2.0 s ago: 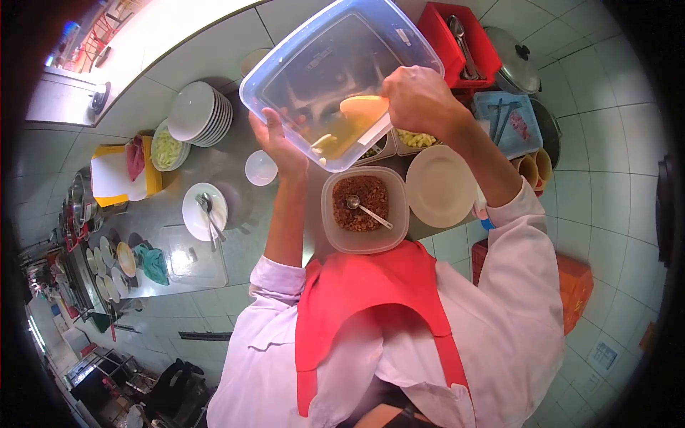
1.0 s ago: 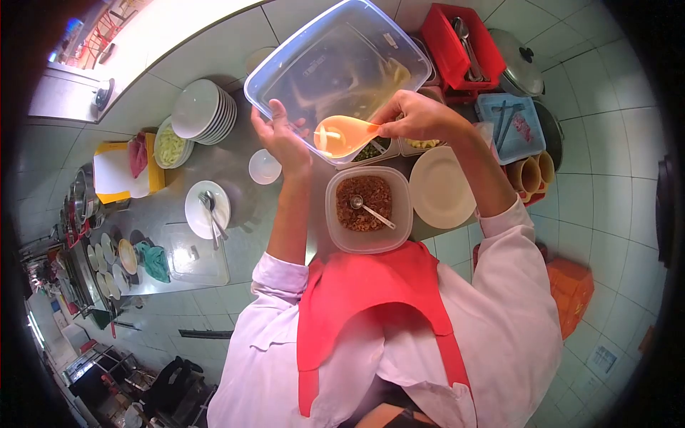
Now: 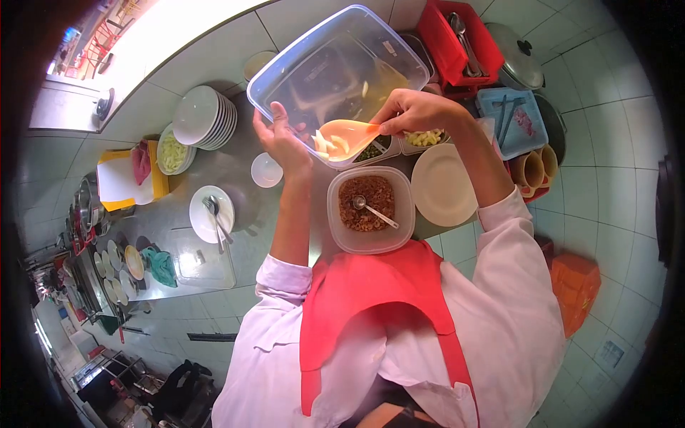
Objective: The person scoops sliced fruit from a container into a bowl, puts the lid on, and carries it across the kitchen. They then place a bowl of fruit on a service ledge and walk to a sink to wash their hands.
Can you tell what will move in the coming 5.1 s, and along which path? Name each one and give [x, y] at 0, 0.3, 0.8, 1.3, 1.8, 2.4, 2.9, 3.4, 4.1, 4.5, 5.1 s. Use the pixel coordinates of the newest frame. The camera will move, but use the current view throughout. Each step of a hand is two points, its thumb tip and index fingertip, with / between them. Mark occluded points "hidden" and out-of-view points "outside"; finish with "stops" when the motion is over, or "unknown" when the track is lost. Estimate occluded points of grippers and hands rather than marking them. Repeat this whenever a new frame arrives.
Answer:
clear plastic container: [337, 86] [338, 84] [324, 86] [335, 87] [341, 87] [341, 87] [340, 86] [337, 90] [296, 114] [272, 184] [213, 285]
orange plastic serving spoon: [351, 137] [355, 121] [443, 114] [405, 63] [355, 125] [339, 145] [337, 153] [375, 114] [415, 83] [284, 182] [225, 279]
spoonful of pale fruit slices: [330, 144] [334, 127] [421, 117] hidden hidden hidden hidden hidden hidden hidden hidden
left hand: [273, 103]/[266, 105] [271, 103]/[265, 105] [258, 113]/[257, 116] [261, 115]/[260, 115] [268, 113]/[270, 112] [267, 113]/[270, 113] [268, 112]/[269, 112] [270, 113]/[268, 115] [227, 168]/[229, 164] [216, 250]/[219, 233] [210, 340]/[211, 328]
right hand: [383, 134]/[371, 131] [391, 121]/[378, 120] [465, 120]/[462, 113] [443, 68]/[437, 62] [387, 108]/[378, 107] [371, 131]/[365, 130] [376, 158]/[378, 156] [415, 127]/[404, 121] [445, 126]/[443, 109] [302, 204]/[295, 196] [224, 301]/[212, 295]

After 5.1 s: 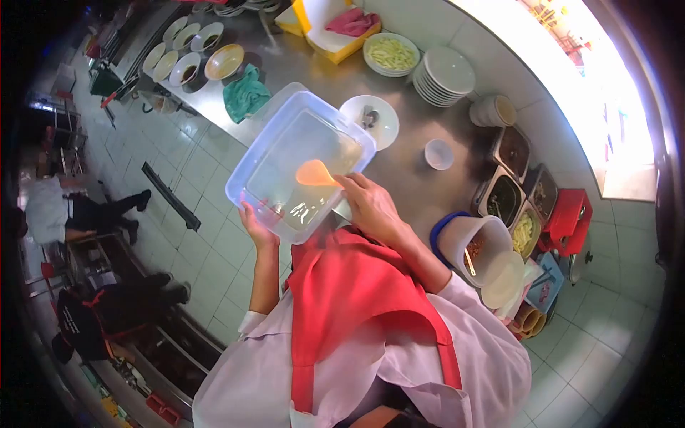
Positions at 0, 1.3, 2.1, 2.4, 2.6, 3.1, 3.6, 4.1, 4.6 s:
clear plastic container: [301, 166] [244, 138] [265, 113] stops
orange plastic serving spoon: [318, 174] [265, 121] stops
translucent plastic lid: [294, 123] [284, 98] [279, 110] stops
white bowl of sliced fruit: [391, 55] [391, 55] [391, 53] [392, 55] [390, 54] [385, 47] outside outside outside
left hand: [240, 203]/[242, 192] [214, 172]/[215, 179] [220, 147]/[206, 150] [349, 54]/[351, 52] [370, 55]/[366, 55] [357, 46]/[357, 47] [309, 15]/[317, 17] [239, 110]/[227, 106] [234, 91]/[222, 86]
right hand: [346, 196]/[337, 179] [321, 124]/[312, 132] [398, 68]/[395, 76] [393, 71]/[389, 77] [395, 70]/[396, 78] [395, 60]/[389, 66] [477, 3]/[468, 6] outside [538, 96]/[536, 99]

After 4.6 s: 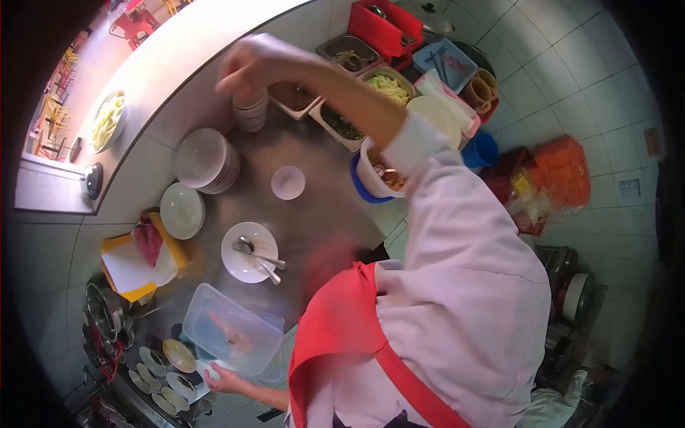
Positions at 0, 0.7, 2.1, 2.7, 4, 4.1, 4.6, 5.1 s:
clear plastic container: [233, 345] [233, 345] [233, 345] [233, 345] [235, 347] [235, 349] [238, 374] outside
orange plastic serving spoon: [236, 338] [236, 338] [236, 338] hidden [238, 336] [238, 335] [240, 351] [234, 421]
translucent plastic lid: [232, 328] [232, 328] [232, 328] [232, 328] [230, 331] [229, 339] [235, 363] outside
single pale fruit slice: hidden [402, 91] outside hidden hidden hidden hidden hidden
left hand: [210, 363]/[205, 370] [235, 299]/[223, 308] outside outside unknown
right hand: [224, 89]/[229, 86] [407, 90]/[405, 88] outside outside [241, 310]/[224, 289] [243, 315]/[221, 298] [253, 336]/[236, 328] [232, 427]/[215, 416]

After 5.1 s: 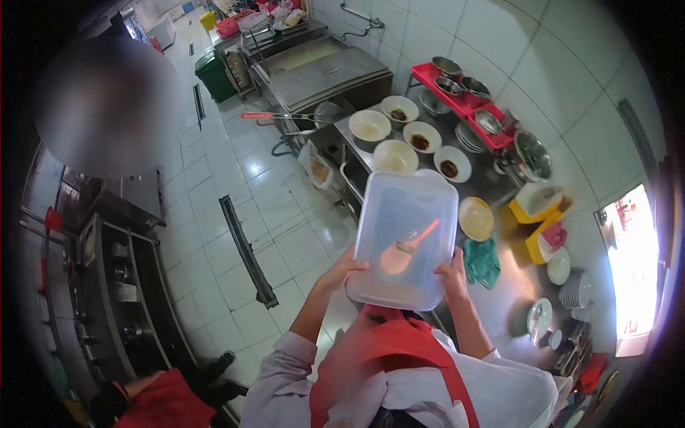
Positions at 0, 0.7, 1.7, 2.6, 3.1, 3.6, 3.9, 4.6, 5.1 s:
clear plastic container: [404, 242] [182, 183] [137, 112] [138, 73] [142, 61] [147, 51] [150, 48] hidden hidden
orange plastic serving spoon: [399, 256] [194, 191] [143, 120] [143, 79] [146, 66] [150, 57] [152, 54] hidden hidden
translucent plastic lid: [404, 241] [178, 184] [135, 113] [137, 73] [141, 62] [146, 52] [149, 48] hidden hidden
left hand: [366, 266]/[369, 248] [174, 210]/[181, 207] [134, 124]/[138, 125] [133, 81]/[135, 82] [137, 68]/[140, 68] [141, 58]/[144, 59] [144, 55]/[147, 56] unknown
right hand: [437, 271]/[443, 247] [197, 141]/[195, 134] [157, 78]/[158, 79] [185, 80]/[187, 81] [177, 68]/[179, 68] [185, 59]/[185, 60] [163, 36]/[165, 37] [183, 43]/[182, 44] [173, 21]/[173, 20]

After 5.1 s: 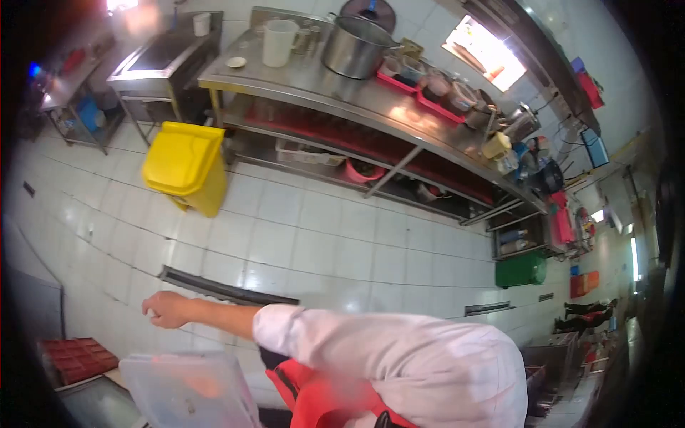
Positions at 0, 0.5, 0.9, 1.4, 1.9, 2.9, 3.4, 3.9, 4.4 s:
clear plastic container: hidden [54, 257] [35, 176] [45, 123] [60, 88] [56, 87] stops
orange plastic serving spoon: hidden [84, 272] [53, 200] [56, 136] [66, 99] [58, 92] hidden hidden hidden
translucent plastic lid: hidden [50, 260] [32, 177] [43, 122] [58, 88] [54, 87] stops
right hand: [165, 318]/[156, 310] [276, 252]/[277, 253] [128, 161]/[131, 161] [131, 113]/[134, 114] [164, 97]/[170, 107] [123, 70]/[127, 76] [119, 56]/[124, 58] [194, 0]/outside [185, 3]/[188, 6]

